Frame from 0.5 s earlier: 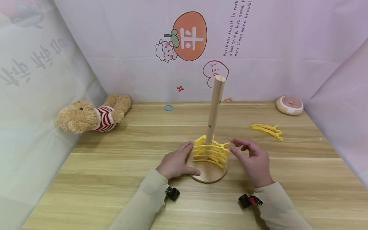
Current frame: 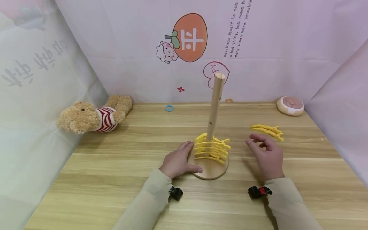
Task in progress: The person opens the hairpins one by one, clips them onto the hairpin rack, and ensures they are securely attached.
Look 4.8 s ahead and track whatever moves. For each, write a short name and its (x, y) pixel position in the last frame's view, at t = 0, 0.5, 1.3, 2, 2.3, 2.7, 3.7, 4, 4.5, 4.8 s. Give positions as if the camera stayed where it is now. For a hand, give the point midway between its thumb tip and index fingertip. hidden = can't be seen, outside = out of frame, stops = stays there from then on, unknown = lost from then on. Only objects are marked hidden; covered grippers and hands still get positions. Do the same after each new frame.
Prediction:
yellow hair clip: (269, 132) (269, 132) (268, 132) (266, 127) (266, 121) (261, 115) (237, 124) (231, 127) (220, 130) (216, 132)
right hand: (253, 137) (275, 132) (282, 135) (280, 134) (279, 128) (277, 125) (257, 134) (250, 136) (239, 139) (235, 140)

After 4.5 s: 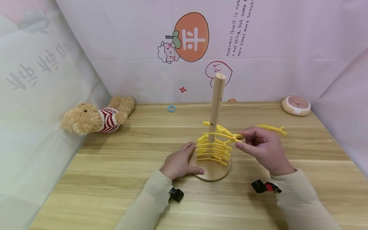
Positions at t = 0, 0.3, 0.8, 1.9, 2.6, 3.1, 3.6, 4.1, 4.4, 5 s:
yellow hair clip: (222, 132) (218, 133) (215, 135) stops
yellow hair clip: (272, 128) (272, 128) (272, 128) (272, 128) (272, 128) (272, 128) (271, 128) (269, 129) (269, 129) (268, 120)
right hand: (241, 141) (238, 141) (233, 141) (235, 137) (256, 126) (271, 124) (285, 128) (279, 135) (279, 137) (280, 125)

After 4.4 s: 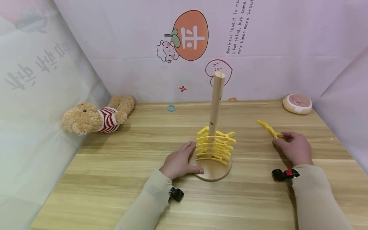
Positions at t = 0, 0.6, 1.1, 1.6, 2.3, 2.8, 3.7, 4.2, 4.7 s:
yellow hair clip: (269, 128) (268, 119) (257, 115) (247, 116) (235, 123) (223, 122) (219, 126) (217, 127) (215, 126)
right hand: (280, 136) (281, 124) (273, 121) (268, 124) (255, 130) (244, 128) (237, 133) (236, 130) (232, 129)

